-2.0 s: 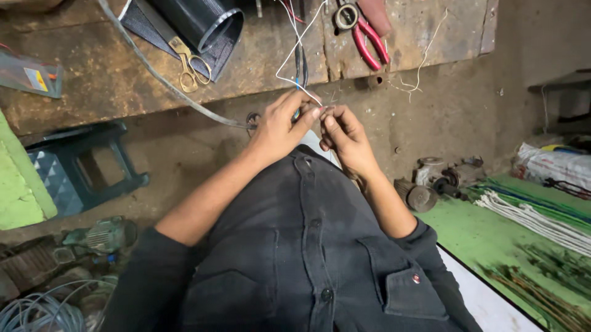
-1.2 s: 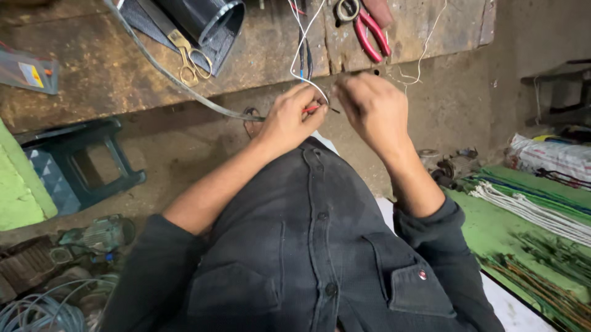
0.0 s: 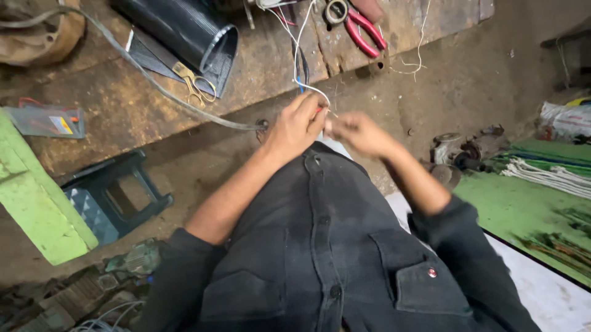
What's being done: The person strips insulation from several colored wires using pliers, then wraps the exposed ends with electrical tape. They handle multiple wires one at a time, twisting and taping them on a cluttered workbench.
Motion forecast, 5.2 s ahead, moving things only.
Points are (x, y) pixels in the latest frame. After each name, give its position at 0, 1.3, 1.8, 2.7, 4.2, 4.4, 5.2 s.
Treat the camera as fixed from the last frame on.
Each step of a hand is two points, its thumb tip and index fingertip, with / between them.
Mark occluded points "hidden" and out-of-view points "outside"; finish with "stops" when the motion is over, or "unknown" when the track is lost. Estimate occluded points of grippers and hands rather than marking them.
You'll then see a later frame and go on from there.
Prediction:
grey cable with colored wire ends: (168, 95) (159, 91) (161, 88) (159, 85) (160, 89) stops
right hand: (327, 123)/(325, 125) (341, 117)/(344, 118) (341, 101)/(345, 107) (341, 99)/(343, 106) (333, 125)/(327, 139) (342, 118)/(345, 124) (334, 108)/(328, 117)

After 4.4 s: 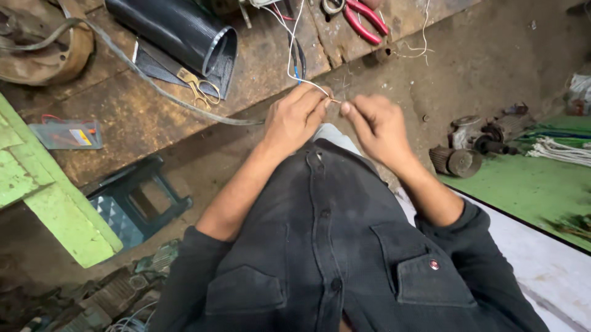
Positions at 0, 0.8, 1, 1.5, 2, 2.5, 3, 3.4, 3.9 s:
red-handled pliers: (361, 16) (361, 16) (361, 16) (361, 16) (361, 16) (361, 16) outside (456, 9) (472, 0)
left hand: (326, 104)/(328, 96) (325, 104)/(326, 96) (326, 106)/(326, 98) (326, 108)/(326, 100) (321, 116)/(319, 110) (251, 89)/(242, 85) (249, 68)/(235, 59) (182, 41)/(156, 40) (240, 61)/(226, 48)
right hand: (346, 108)/(350, 114) (338, 99)/(332, 108) (344, 102)/(341, 104) (333, 107)/(332, 105) (326, 116)/(331, 111) (353, 44)/(361, 22) outside (416, 29)/(405, 31) (415, 12)/outside

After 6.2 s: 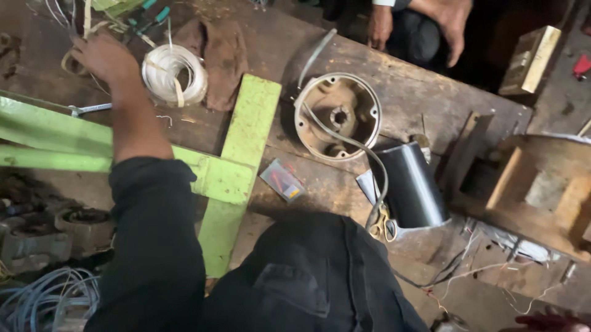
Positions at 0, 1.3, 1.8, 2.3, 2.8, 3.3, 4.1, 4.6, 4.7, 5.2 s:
teal-handled needle-nose pliers: (148, 17) (391, 289) (396, 317) (408, 309) (402, 312) (414, 314) (415, 316) (419, 312) stops
grey cable with colored wire ends: (374, 210) (374, 210) (374, 210) (374, 210) (374, 210) (379, 261) (387, 271) (391, 275) (390, 272) (393, 278)
left hand: (122, 39)/(100, 31) (401, 294)/(397, 281) (397, 331)/(382, 324) (414, 324)/(400, 315) (406, 325)/(394, 316) (420, 329)/(408, 320) (423, 329)/(409, 321) (424, 324)/(409, 318) (424, 324)/(409, 318) (427, 327)/(412, 320)
right hand: (566, 327)/(566, 321) outside outside outside outside outside outside outside outside outside

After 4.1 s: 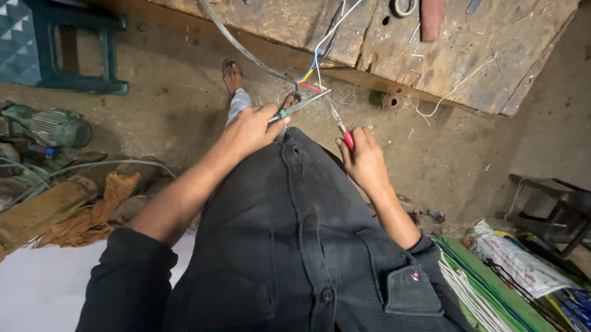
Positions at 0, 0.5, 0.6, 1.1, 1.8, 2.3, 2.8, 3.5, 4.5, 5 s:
red-handled pliers: (344, 132) (352, 123) (350, 127) (354, 122) (354, 133) (353, 125) (353, 125) (351, 126) (370, 111) (413, 59)
teal-handled needle-nose pliers: (284, 113) (293, 110) (292, 111) (292, 109) (291, 110) (292, 110) (292, 110) (289, 112) (290, 108) (304, 102)
grey cable with colored wire ends: (238, 46) (236, 42) (237, 42) (234, 41) (234, 45) (232, 41) (232, 41) (232, 45) (226, 33) outside
left hand: (286, 120)/(274, 117) (292, 118)/(277, 116) (292, 118)/(278, 116) (293, 117)/(277, 114) (291, 118)/(276, 115) (292, 117)/(275, 116) (292, 117)/(276, 116) (290, 120)/(272, 118) (289, 116)/(276, 112) (304, 118)/(299, 102)
right hand: (337, 143)/(350, 139) (350, 141)/(361, 119) (346, 139)/(358, 123) (354, 141)/(365, 118) (353, 151)/(362, 136) (349, 141)/(358, 128) (349, 142)/(359, 128) (348, 141)/(361, 132) (362, 118)/(366, 118) (385, 78)/(393, 66)

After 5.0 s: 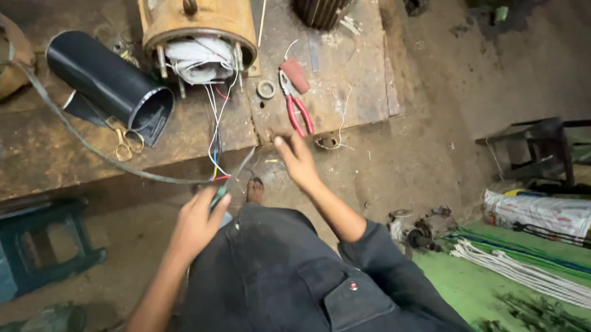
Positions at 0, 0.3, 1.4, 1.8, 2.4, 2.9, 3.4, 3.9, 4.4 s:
teal-handled needle-nose pliers: (224, 189) (277, 164) (280, 201) (269, 207) (258, 199) (251, 181) (250, 177) (254, 180) (258, 176)
thin white wire: (211, 149) (210, 151) (212, 153) (201, 152) (197, 148) (198, 148) (200, 149) (200, 152) (205, 150)
grey cable with colored wire ends: (102, 155) (103, 154) (85, 149) (80, 148) (69, 146) (73, 149) (77, 148) (78, 151) (92, 151)
left hand: (229, 201)/(222, 191) (239, 182)/(234, 180) (236, 192)/(239, 182) (234, 180)/(233, 173) (235, 174)/(238, 166) (238, 173)/(237, 168) (239, 174)/(238, 168) (238, 176)/(238, 169) (242, 171)/(242, 166)
right hand: (277, 140)/(280, 129) (272, 165)/(270, 155) (270, 209)/(280, 193) (273, 221)/(272, 198) (251, 205)/(261, 188) (243, 192)/(255, 175) (242, 187)/(253, 172) (246, 183)/(244, 186) (248, 184)/(251, 177)

